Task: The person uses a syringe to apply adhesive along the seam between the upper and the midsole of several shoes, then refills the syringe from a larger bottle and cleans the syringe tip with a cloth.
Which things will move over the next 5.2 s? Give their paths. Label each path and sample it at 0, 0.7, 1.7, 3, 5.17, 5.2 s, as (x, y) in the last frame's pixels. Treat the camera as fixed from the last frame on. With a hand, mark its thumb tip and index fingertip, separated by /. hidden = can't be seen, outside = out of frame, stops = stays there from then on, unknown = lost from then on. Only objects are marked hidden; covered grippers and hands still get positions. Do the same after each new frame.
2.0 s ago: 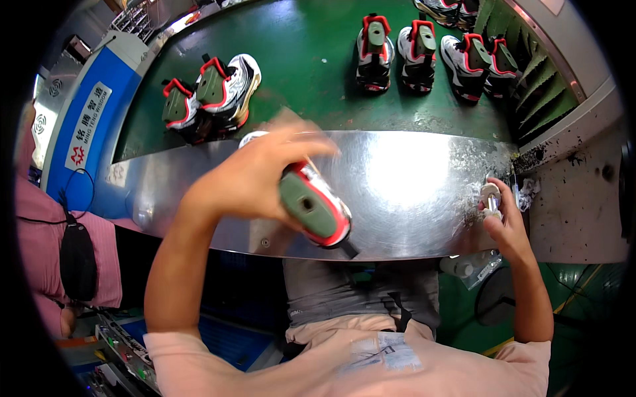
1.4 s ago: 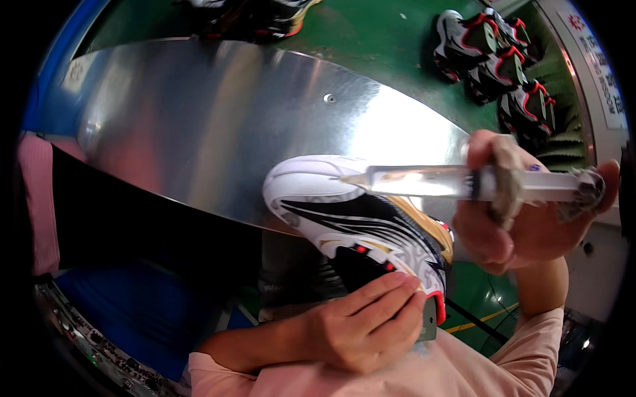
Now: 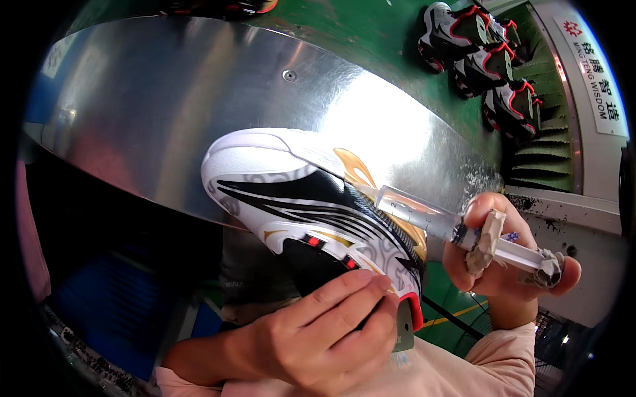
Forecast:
clear adhesive syringe: (459, 233) (325, 240) (393, 226) (313, 259) (455, 347) (441, 340)
white, black and gold sneaker: (318, 218) (196, 184) (257, 175) (171, 128) (239, 238) (228, 232)
left hand: (390, 338)/(398, 332) (173, 257)/(175, 266) (244, 284)/(255, 265) (124, 190)/(129, 142) (162, 308)/(151, 304) (156, 298)/(144, 291)
right hand: (543, 241)/(455, 213) (464, 231)/(326, 220) (353, 222)/(400, 195) (450, 321)/(303, 239) unknown

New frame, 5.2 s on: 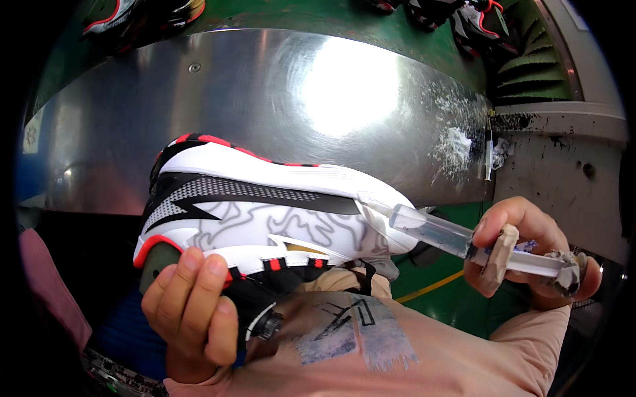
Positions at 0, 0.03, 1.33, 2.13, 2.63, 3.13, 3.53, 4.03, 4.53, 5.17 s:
clear adhesive syringe: (475, 250) (462, 247) (377, 200) (423, 163) (410, 156) (466, 147) (410, 95) (525, 143) (501, 152) (504, 173)
white, black and gold sneaker: (273, 218) (262, 217) (224, 120) outside stops
white, black and gold sneaker: (174, 14) (174, 14) (174, 14) (138, 14) (170, 112) (270, 178) (357, 180) (441, 177) (425, 162) (403, 173)
left hand: (233, 301)/(224, 300) (225, 296)/(214, 293) (116, 176)/(84, 101) (129, 29)/(114, 24) (163, 177)/(120, 64) (314, 263)/(327, 253) (423, 268)/(429, 251) (494, 241)/(495, 229) (470, 212)/(473, 202) (431, 232)/(441, 224)
right hand: (596, 242)/(459, 233) (590, 243)/(453, 230) (467, 253)/(369, 173) (416, 199)/(417, 136) (401, 184)/(407, 134) (506, 157)/(455, 130) unknown

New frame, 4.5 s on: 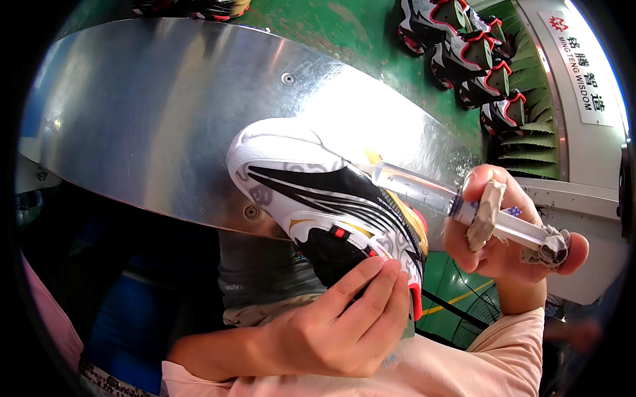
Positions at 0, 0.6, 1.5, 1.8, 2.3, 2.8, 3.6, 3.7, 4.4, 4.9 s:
clear adhesive syringe: (465, 211) (460, 255) (470, 348) hidden hidden hidden (133, 353) (134, 350) (95, 311) (94, 91)
white, black and gold sneaker: (333, 206) (263, 200) (179, 173) (159, 157) (79, 139) (70, 154) (33, 179) (34, 182) (29, 152) hidden
left hand: (384, 305)/(395, 291) (280, 314)/(300, 310) (172, 309)/(192, 304) (123, 294)/(135, 294) (52, 261)/(58, 248) (54, 291)/(56, 288) unknown
right hand: (544, 218)/(451, 178) (597, 275)/(426, 225) unknown

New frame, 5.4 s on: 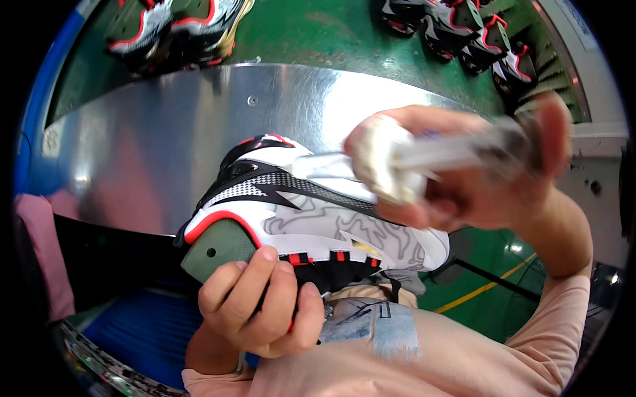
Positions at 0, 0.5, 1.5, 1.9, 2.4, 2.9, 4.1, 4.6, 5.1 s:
clear adhesive syringe: (397, 161) (518, 221) (456, 210) (437, 191) (485, 142) (489, 157) (474, 137) (462, 148) (415, 119)
white, black and gold sneaker: (303, 218) (352, 200) (272, 149) (256, 140) (291, 138) (297, 172) outside outside outside
white, black and gold sneaker: (207, 28) (207, 28) (207, 28) (207, 28) (207, 28) (207, 28) (207, 28) (207, 28) (181, 14)
left hand: (302, 286)/(314, 289) (311, 270)/(327, 270) (222, 187)/(205, 91) (217, 160)/(207, 54) (242, 157)/(227, 123) (253, 205)/(241, 215) outside outside (177, 16)/(168, 9)
right hand: (578, 70)/(356, 152) (605, 187)/(490, 218) (553, 215)/(442, 194) (511, 195)/(390, 180) (506, 181)/(464, 129) (585, 154)/(473, 130) (529, 149)/(466, 124) (509, 168)/(451, 139) (404, 131)/(407, 105)

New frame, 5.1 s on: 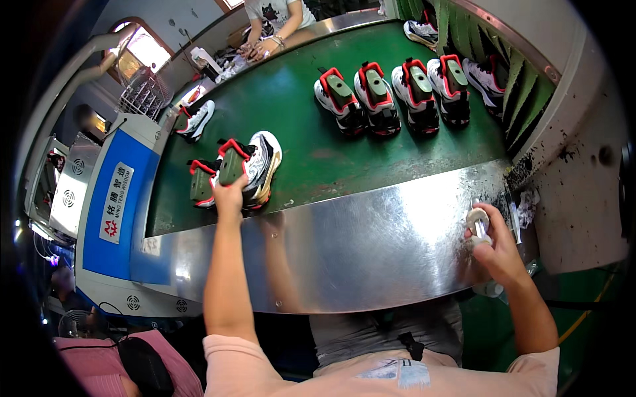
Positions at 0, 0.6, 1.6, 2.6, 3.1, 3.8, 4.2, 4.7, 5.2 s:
clear adhesive syringe: (479, 226) (513, 198) (279, 212) (308, 215) (339, 222) (410, 255) (408, 270) (351, 267) (335, 271)
white, black and gold sneaker: (248, 171) (351, 224) (329, 251) (331, 246) (319, 249) (328, 270) (332, 272) (331, 262) (326, 258)
left hand: (245, 176)/(234, 168) (347, 236)/(321, 185) (367, 300)/(368, 284) (371, 293)/(373, 276) (356, 296)/(360, 288) (341, 315)/(345, 312) (345, 316)/(351, 313) (350, 316)/(355, 310) (352, 316)/(356, 309)
right hand: (469, 249)/(471, 209) (499, 200)/(497, 172) (245, 149)/(275, 207) (291, 199)/(314, 204) (341, 181)/(339, 211) (498, 209)/(396, 243) (483, 235)/(400, 259) (327, 259)/(377, 253) (308, 254)/(367, 254)

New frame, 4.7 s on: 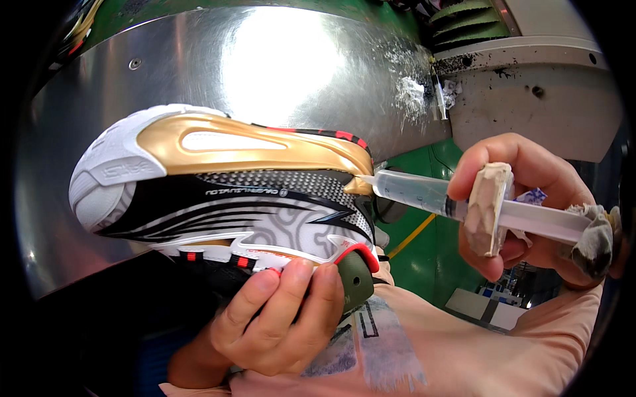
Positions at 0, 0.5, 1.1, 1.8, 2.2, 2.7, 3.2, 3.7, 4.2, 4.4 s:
clear adhesive syringe: (477, 206) (486, 229) (480, 240) (445, 191) (435, 172) (428, 158) (409, 109) (394, 25) (521, 185) (504, 184)
white, black and gold sneaker: (234, 194) (230, 187) (232, 181) (247, 193) (309, 133) (286, 122) (376, 77) (248, 193) (303, 209) (278, 194)
left hand: (314, 290)/(321, 276) (340, 293)/(342, 278) (341, 295)/(346, 279) (306, 292)/(295, 278) (251, 191)/(316, 26) (259, 55)/outside (402, 131)/(389, 30) (276, 308)/(302, 315) (323, 336)/(309, 351) (283, 330)/(243, 338)
right hand: (516, 204)/(447, 165) (549, 205)/(466, 169) unknown

